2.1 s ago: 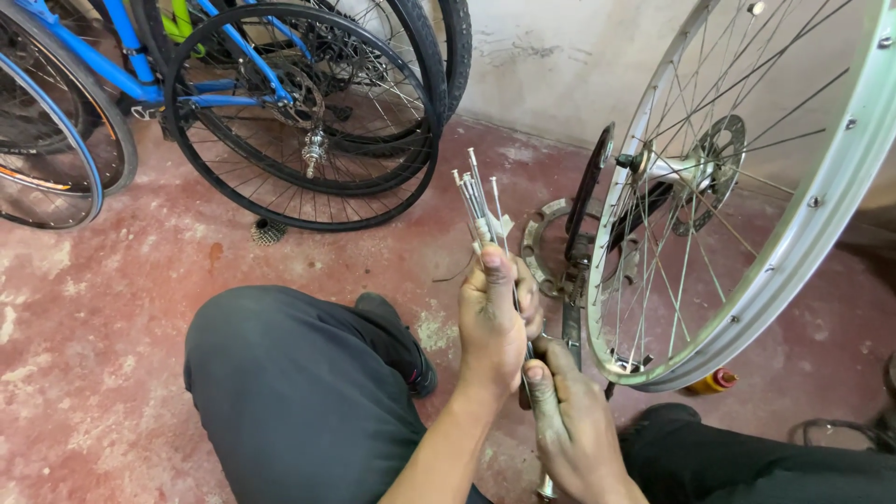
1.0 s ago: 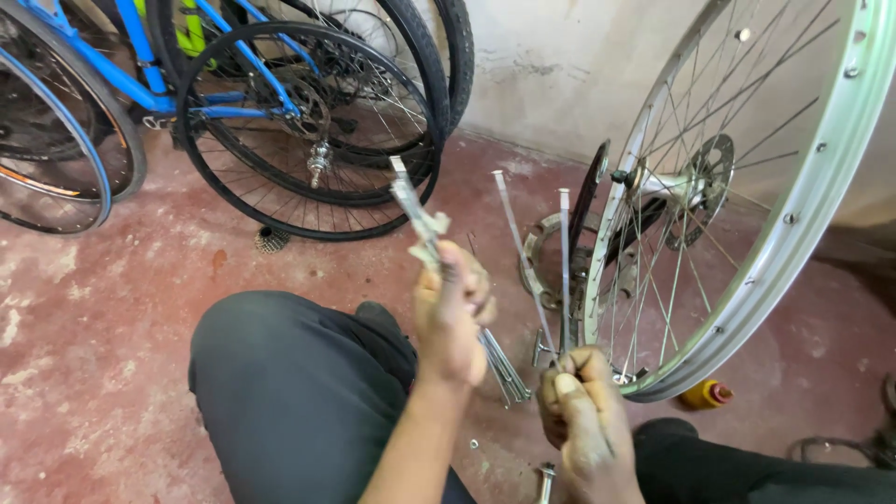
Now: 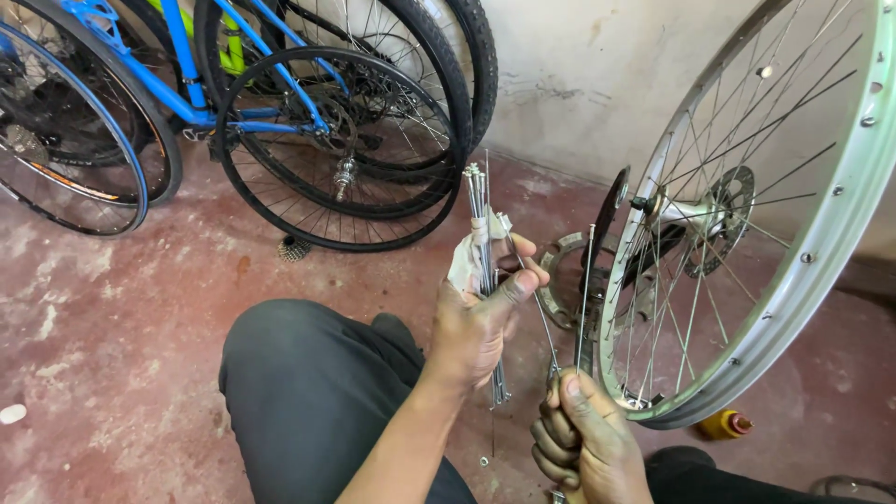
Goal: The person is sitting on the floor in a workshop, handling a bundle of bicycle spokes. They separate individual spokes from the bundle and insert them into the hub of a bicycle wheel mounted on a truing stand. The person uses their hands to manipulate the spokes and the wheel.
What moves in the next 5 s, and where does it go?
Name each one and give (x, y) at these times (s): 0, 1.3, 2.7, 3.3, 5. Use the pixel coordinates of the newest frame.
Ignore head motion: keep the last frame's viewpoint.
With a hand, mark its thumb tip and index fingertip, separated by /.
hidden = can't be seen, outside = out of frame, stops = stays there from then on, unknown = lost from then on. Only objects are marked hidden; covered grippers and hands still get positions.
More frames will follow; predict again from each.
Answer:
bundle of metal spokes: (486, 280) (514, 299) (493, 286) (745, 402) hidden
single metal spoke: (584, 301) (592, 280) hidden (839, 413) hidden
left hand: (533, 280)/(522, 243) (520, 269)/(554, 276) (465, 254)/(505, 245) (683, 468)/(712, 446) (632, 287)/(642, 309)
right hand: (576, 377)/(556, 400) (585, 380)/(563, 385) (544, 402)/(526, 407) (638, 464)/(630, 407) outside

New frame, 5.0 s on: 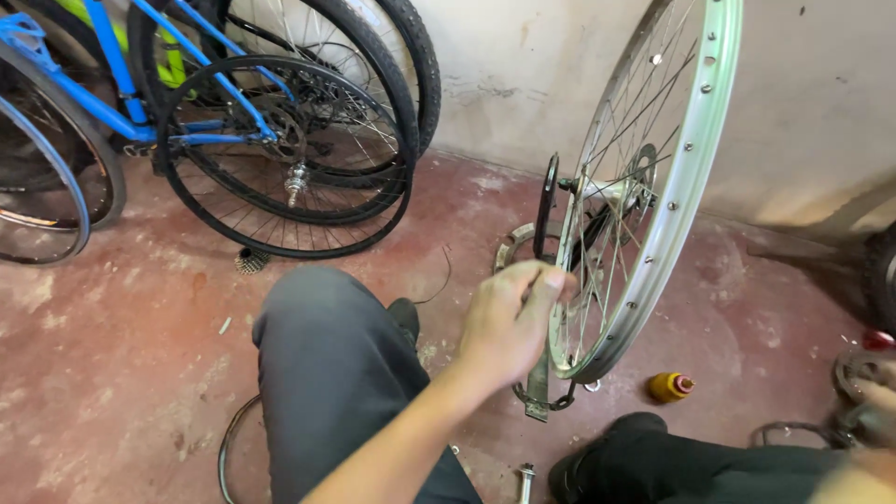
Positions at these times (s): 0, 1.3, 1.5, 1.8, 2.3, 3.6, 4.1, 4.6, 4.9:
silver bicycle wheel: (637, 192) (600, 205) (597, 207) (594, 208) (586, 209) (578, 209) (593, 215) (597, 212) (582, 213)
small silver spoke wrench: (592, 385) hidden hidden hidden (581, 384) hidden hidden hidden (613, 328)
left hand: (557, 269)/(571, 289) (526, 277)/(528, 291) (525, 278)/(525, 298) (521, 280)/(531, 314) (522, 277)/(527, 295) (525, 272)/(533, 286) (542, 260)/(548, 250) (556, 266)/(553, 226) (525, 270)/(515, 275)
right hand: (825, 439)/(830, 374) (622, 306)/(619, 293) (613, 309)/(609, 298) (604, 312)/(601, 298) (595, 313)/(589, 305) (594, 317)/(588, 323) (628, 277)/(612, 279) (588, 336)/(572, 337) (601, 339)/(592, 323)

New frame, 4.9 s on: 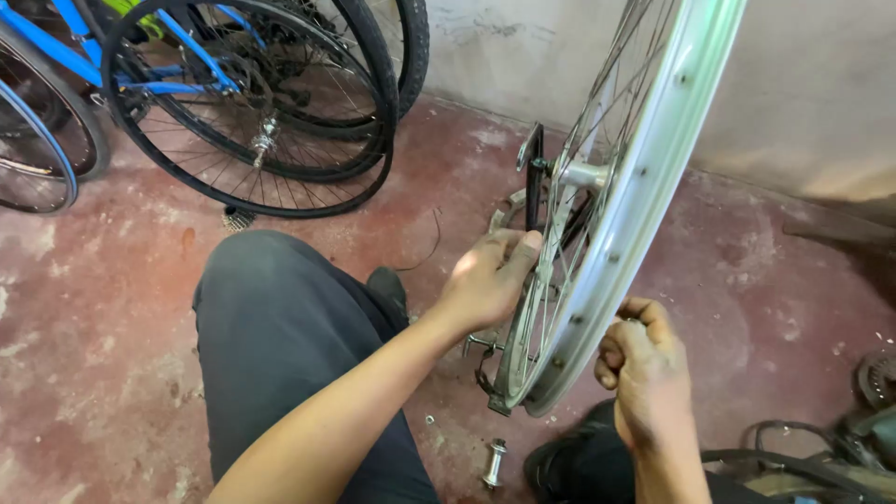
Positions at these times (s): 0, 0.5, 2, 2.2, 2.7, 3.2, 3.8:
silver bicycle wheel: (609, 179) (612, 181) (591, 188) (595, 187) (584, 187) (569, 183) (580, 182)
small silver spoke wrench: (631, 323) hidden (575, 346) (583, 344) (575, 384) (581, 373) (610, 358)
left hand: (534, 243)/(525, 245) (526, 261)/(522, 302) (529, 265)/(534, 295) (521, 290)/(514, 272) (532, 303)/(535, 316) (507, 280)/(516, 277) (508, 259)/(516, 271)
right hand: (618, 328)/(610, 308) (617, 322)/(597, 309) (550, 338)/(559, 317) (556, 330)/(552, 327) (552, 373)/(536, 357) (551, 353)/(542, 349) (587, 348)/(588, 340)

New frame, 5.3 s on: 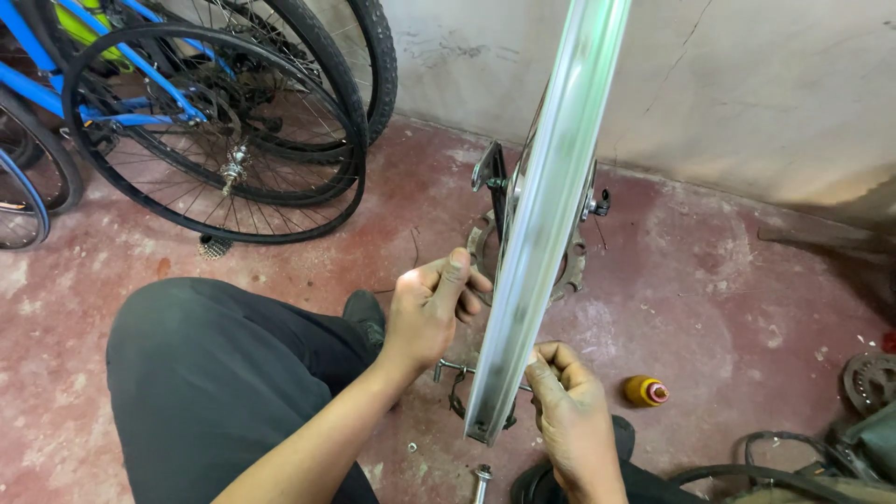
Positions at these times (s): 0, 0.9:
silver bicycle wheel: (550, 193) (538, 207)
left hand: (461, 256)/(484, 296) (473, 277)/(486, 313)
right hand: (533, 362)/(522, 363) (568, 356)/(554, 356)

